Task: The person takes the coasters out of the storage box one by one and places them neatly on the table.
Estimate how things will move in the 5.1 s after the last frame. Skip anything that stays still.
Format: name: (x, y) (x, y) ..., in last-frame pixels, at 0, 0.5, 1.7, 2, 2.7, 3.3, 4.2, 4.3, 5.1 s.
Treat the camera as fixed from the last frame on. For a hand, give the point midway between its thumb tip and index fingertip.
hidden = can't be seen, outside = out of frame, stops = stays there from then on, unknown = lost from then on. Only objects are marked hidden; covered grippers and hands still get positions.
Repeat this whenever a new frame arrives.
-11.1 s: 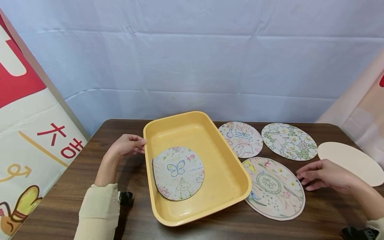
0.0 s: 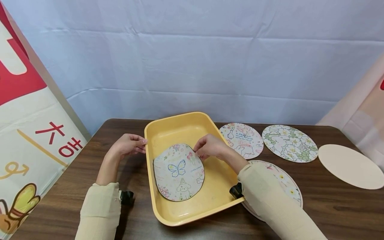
white butterfly coaster: (179, 173) (179, 173) (179, 173) (179, 173) (180, 172) (182, 167) (187, 156) (188, 155) (201, 155)
right hand: (199, 154) (200, 155) (201, 156) (202, 155) (204, 153) (206, 148) (211, 140) (213, 140) (226, 141)

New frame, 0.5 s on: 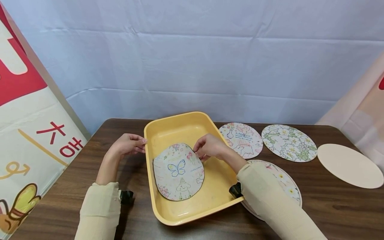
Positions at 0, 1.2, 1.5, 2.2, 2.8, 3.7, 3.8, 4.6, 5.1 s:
white butterfly coaster: (178, 172) (178, 172) (179, 172) (180, 171) (182, 166) (186, 155) (188, 155) (201, 155) (213, 156)
right hand: (200, 155) (201, 155) (201, 154) (203, 152) (206, 148) (211, 140) (212, 139) (225, 141) (238, 142)

